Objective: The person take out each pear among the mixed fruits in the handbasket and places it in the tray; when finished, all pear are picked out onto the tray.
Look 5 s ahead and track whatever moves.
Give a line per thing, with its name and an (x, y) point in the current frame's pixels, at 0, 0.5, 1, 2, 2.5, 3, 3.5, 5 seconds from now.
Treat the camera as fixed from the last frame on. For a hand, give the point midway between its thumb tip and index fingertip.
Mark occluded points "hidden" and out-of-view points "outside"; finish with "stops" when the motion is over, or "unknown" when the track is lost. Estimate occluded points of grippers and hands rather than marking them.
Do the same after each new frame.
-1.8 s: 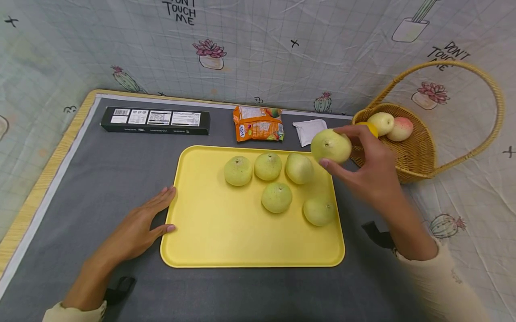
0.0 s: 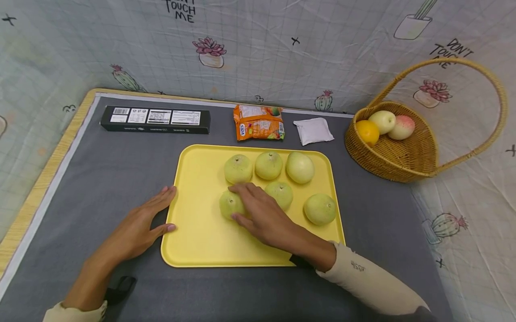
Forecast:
pale yellow pear: (382, 122) (382, 122) (382, 122) (382, 121) (382, 120) (390, 118) (389, 109) hidden
right hand: (227, 203) (251, 187) (331, 132) (388, 112) (383, 115) (391, 110) (392, 101) unknown

